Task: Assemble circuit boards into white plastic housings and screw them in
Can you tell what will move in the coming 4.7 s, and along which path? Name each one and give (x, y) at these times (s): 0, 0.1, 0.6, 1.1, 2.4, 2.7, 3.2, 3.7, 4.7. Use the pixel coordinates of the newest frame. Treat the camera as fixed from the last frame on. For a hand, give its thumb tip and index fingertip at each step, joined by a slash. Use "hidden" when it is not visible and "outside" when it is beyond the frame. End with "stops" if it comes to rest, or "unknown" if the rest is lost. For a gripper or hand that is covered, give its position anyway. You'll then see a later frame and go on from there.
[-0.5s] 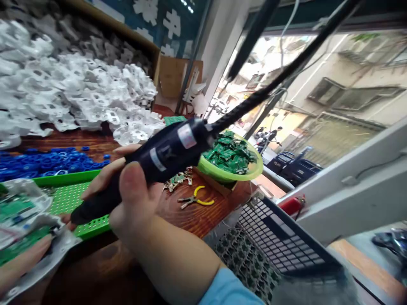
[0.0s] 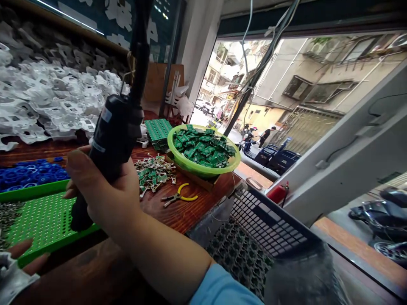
black electric screwdriver: (109, 148) (121, 162) (160, 215) stops
right hand: (68, 160)/(83, 163) (93, 180)/(106, 170) outside unknown

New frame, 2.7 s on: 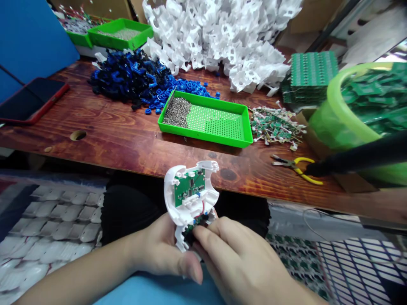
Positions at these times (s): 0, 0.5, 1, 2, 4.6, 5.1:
black electric screwdriver: (375, 152) (375, 152) (375, 152) (375, 152) outside (377, 22)
white plastic housing with circuit boards: (191, 206) (193, 201) (185, 207) (196, 194) hidden hidden
left hand: (200, 279)/(223, 222) (211, 262)/(220, 217) (198, 240)/(213, 212) (188, 214)/(198, 195) unknown
right hand: (204, 245)/(196, 232) (211, 244)/(198, 222) (201, 235)/(191, 223) (193, 223)/(194, 234) outside/(365, 63) outside/(324, 51)

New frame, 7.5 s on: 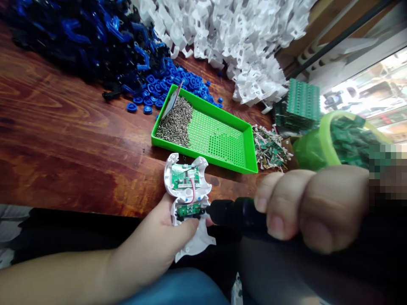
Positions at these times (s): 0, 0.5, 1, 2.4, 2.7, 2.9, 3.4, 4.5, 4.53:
black electric screwdriver: hidden hidden (359, 154) hidden hidden hidden hidden (348, 78) (346, 78)

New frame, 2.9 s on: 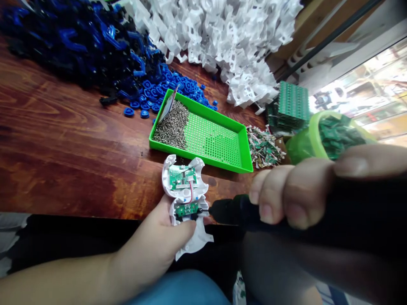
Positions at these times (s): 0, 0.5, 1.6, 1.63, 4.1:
black electric screwdriver: (318, 220) hidden (327, 82) (326, 83) (397, 125)

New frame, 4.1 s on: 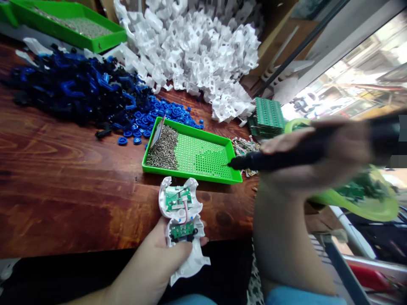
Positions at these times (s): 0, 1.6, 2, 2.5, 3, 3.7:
black electric screwdriver: (321, 144) hidden hidden hidden (318, 178) (276, 105)
left hand: (200, 237)/(195, 215) (199, 242)/(197, 200) (206, 243)/(200, 197) (202, 233)/(198, 194) (199, 242)/(195, 215) (202, 238)/(195, 214)

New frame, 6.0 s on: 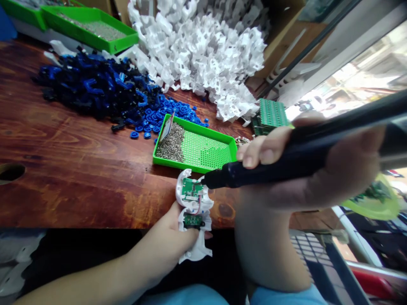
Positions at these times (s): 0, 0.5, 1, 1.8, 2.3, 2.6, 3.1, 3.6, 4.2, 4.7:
black electric screwdriver: (308, 154) (362, 186) outside stops
white plastic housing with circuit boards: (194, 213) (192, 227) outside outside outside outside outside outside outside outside
left hand: (205, 230)/(201, 203) (210, 244)/(189, 199) outside/(221, 280) outside/(224, 266) outside/(237, 280) outside/(233, 281) outside/(233, 290) outside outside/(226, 286) outside/(236, 286)

